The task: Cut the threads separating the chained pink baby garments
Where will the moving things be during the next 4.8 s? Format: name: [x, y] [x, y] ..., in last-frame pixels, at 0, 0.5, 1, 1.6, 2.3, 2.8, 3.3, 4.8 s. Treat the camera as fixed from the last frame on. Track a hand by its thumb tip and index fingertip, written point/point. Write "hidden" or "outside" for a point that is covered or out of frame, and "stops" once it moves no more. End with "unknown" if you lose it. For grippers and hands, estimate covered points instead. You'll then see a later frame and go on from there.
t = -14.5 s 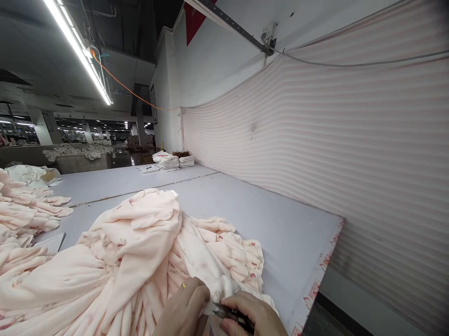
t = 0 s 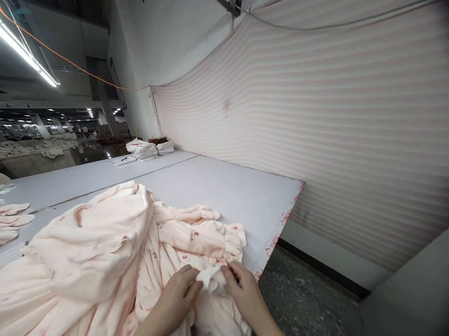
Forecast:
black thread snips: [232, 272] [219, 264] [206, 272] [201, 280] [191, 288] [238, 334] [221, 274] [236, 288]
pale pink baby garment: [212, 299] [198, 293] [187, 298] [184, 305] [187, 316] [138, 314] [203, 301] [200, 315]
left hand: [199, 285]/[202, 294] [192, 299]/[184, 295] [179, 289]/[185, 301] [181, 289]/[187, 296] [188, 289]/[187, 303] [122, 276]/[107, 289] [196, 319]/[196, 296] unknown
right hand: [222, 270]/[222, 283] [206, 256]/[204, 264] [201, 273]/[201, 266] [187, 280]/[191, 286] [184, 292]/[184, 300] outside/[228, 328] [210, 267]/[208, 269] [219, 286]/[220, 295]

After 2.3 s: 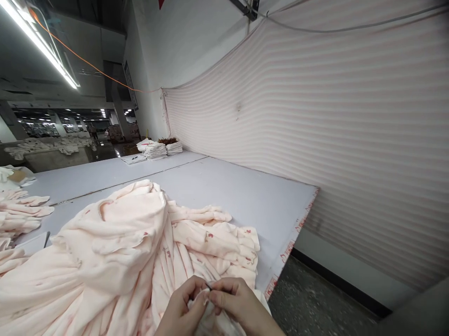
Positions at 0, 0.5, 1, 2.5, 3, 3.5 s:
black thread snips: [213, 287] outside [240, 276] [257, 292] [239, 331] [233, 297]
pale pink baby garment: [209, 315] [163, 308] [222, 302] [221, 315] [218, 318] [214, 321]
left hand: [210, 289]/[207, 302] [148, 269]/[132, 281] [215, 319]/[215, 297] unknown
right hand: [206, 290]/[205, 299] outside/[247, 332] [230, 269]/[225, 270] [239, 288]/[239, 298] [229, 333]/[221, 330] [222, 294]/[222, 299]

